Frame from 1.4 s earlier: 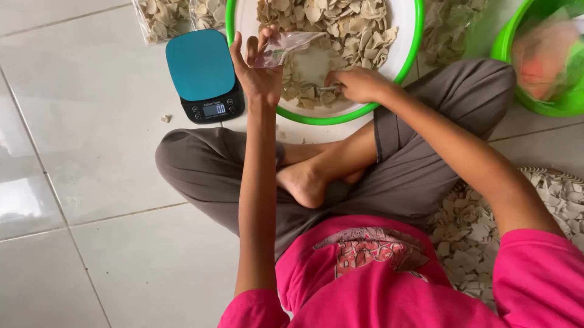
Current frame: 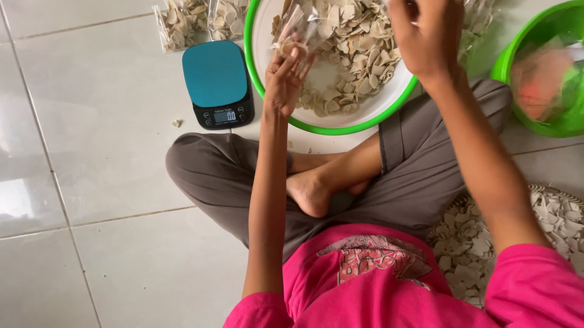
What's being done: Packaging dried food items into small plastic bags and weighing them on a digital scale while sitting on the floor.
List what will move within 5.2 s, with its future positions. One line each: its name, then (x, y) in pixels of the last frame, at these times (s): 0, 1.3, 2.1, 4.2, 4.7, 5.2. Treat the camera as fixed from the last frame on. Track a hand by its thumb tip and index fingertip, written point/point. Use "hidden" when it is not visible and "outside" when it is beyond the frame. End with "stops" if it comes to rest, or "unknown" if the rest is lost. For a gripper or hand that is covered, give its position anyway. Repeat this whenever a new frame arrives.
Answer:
small clear plastic bag: (297, 33) (280, 46) (286, 47) (308, 36) (315, 32) (296, 29)
metal spoon: hidden (348, 61) (347, 75) hidden hidden hidden
left hand: (297, 54)/(290, 33) (271, 50)/(275, 26) (260, 48)/(272, 42) (290, 40)/(292, 24) (298, 44)/(295, 25) (292, 47)/(293, 33)

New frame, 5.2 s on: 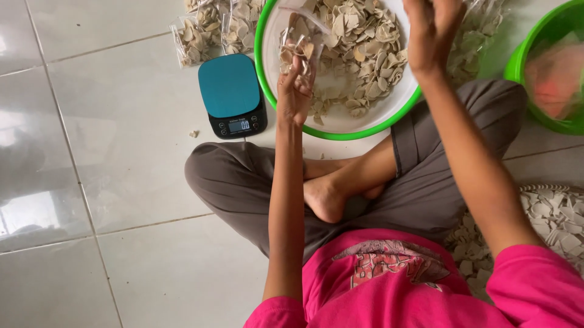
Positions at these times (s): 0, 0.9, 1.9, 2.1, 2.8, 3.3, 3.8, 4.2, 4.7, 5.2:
small clear plastic bag: (300, 46) (289, 46) (296, 59) (294, 56) (308, 41) (286, 44) (285, 49) (283, 46) (287, 45) (291, 44)
metal spoon: hidden (355, 50) (349, 36) (330, 39) (352, 55) (335, 58) (320, 80) (319, 110) (336, 68) (299, 2)
left hand: (297, 62)/(297, 49) (274, 62)/(279, 46) (262, 62)/(271, 37) (268, 59)/(271, 35) (299, 60)/(293, 40) (266, 56)/(281, 34) (265, 59)/(269, 38) (264, 59)/(263, 37) (265, 57)/(265, 35) (281, 60)/(269, 35)
right hand: (410, 2)/(413, 29) (382, 64)/(367, 62) (366, 67)/(350, 70) (315, 80)/(318, 78) (341, 64)/(344, 46) (358, 65)/(341, 55) (350, 89)/(328, 79) (345, 112)/(321, 109) (371, 64)/(348, 67) outside/(372, 15)

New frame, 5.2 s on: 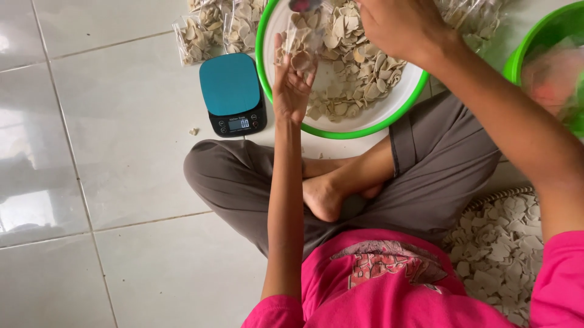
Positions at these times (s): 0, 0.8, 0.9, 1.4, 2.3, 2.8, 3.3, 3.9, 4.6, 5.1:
metal spoon: (310, 4) (355, 48) (355, 47) (355, 48) (338, 95) (333, 111) (349, 19) (355, 53) (349, 111) (337, 36)
left hand: (289, 61)/(278, 36) (284, 57)/(286, 44) (283, 58)/(284, 43) (283, 59)/(283, 46) (292, 62)/(277, 39) (289, 60)/(273, 36) (286, 57)/(276, 34) (295, 59)/(287, 52) (292, 61)/(286, 45) (293, 60)/(279, 35)
right hand: outside/(383, 17) (383, 68)/(365, 54) (383, 68)/(366, 53) (382, 68)/(366, 55) (371, 97)/(347, 92) (363, 102)/(343, 107) (394, 31)/(391, 38) (388, 47)/(366, 48) (383, 103)/(357, 106) (386, 24)/(353, 27)

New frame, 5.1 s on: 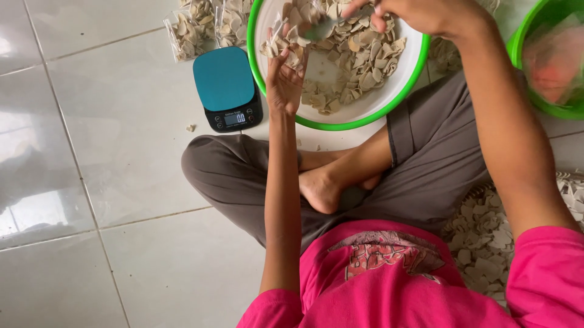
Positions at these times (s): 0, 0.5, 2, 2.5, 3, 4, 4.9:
small clear plastic bag: (287, 35) (290, 32) (292, 34) (291, 29) (288, 32) (287, 35) (275, 42)
metal spoon: (328, 26) hidden hidden (372, 3) (351, 43) stops
left hand: (286, 53)/(271, 27) (284, 49)/(278, 31) (275, 49)/(276, 26) (288, 49)/(277, 30) (287, 54)/(279, 36) stops
right hand: (379, 11)/(345, 15) outside/(384, 14) outside/(384, 14) (390, 15)/(374, 12) (384, 59)/(366, 46) stops

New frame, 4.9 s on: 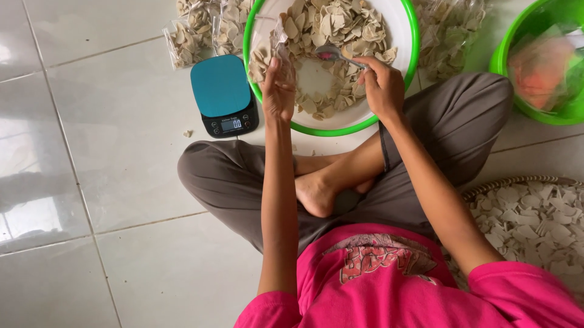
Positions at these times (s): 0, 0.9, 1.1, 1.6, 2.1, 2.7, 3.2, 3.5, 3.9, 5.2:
small clear plastic bag: (268, 53) (197, 66) (208, 75) (210, 80) (210, 80) (211, 81) (186, 69) (263, 56) (279, 53) (207, 88)
metal spoon: (338, 56) (336, 56) (332, 56) (329, 58) (328, 59) (326, 73) (315, 101) (314, 107) (351, 76) (333, 83)
left hand: (276, 63)/(271, 48) (199, 76)/(190, 73) (201, 83)/(201, 83) (195, 79)/(187, 78) (188, 78)/(184, 78) (218, 85)/(197, 84) (202, 66)/(175, 71) (290, 66)/(237, 42) (308, 72)/(264, 44) (222, 87)/(207, 87)
right hand: (371, 71)/(353, 60) (370, 70)/(352, 61) (365, 70)/(348, 62) (361, 70)/(345, 60) (359, 71)/(343, 62) (356, 77)/(339, 73) (343, 97)/(325, 98) (330, 99)/(320, 104) (371, 64)/(357, 71) (360, 91)/(347, 84)

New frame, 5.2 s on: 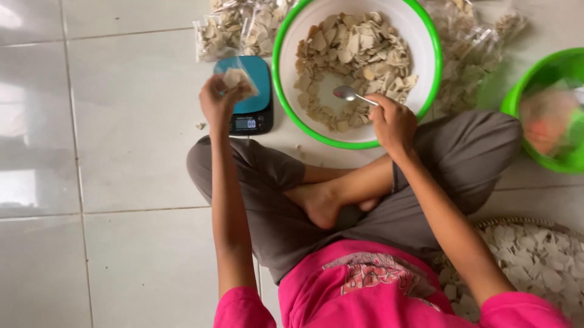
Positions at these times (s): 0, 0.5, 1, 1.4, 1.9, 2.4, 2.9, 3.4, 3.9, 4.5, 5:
small clear plastic bag: (234, 80) (233, 80) (233, 78) (233, 78) (208, 73) (299, 45) (310, 52) (305, 52) (307, 58) (237, 84) (240, 96)
metal spoon: (354, 96) (347, 95) (346, 95) (345, 95) (348, 97) (324, 116) (347, 83) (351, 21) (339, 94) stops
left hand: (248, 82)/(233, 80) (235, 73)/(204, 70) (211, 75)/(206, 76) (217, 79)/(214, 81) (193, 83)/(202, 85) (315, 57)/(288, 48) (318, 68)/(296, 54) (323, 68)/(295, 52) (324, 71)/(296, 53) (249, 89)/(232, 84) (237, 94)/(200, 83)
right hand: (378, 107)/(366, 99) (376, 106)/(361, 99) (374, 105)/(359, 99) (374, 105)/(359, 99) (372, 103)/(358, 99) (350, 112)/(336, 116) (382, 80)/(368, 80) (387, 45)/(369, 31) (363, 100)/(356, 95) (365, 102)/(350, 100) (366, 102)/(352, 99)

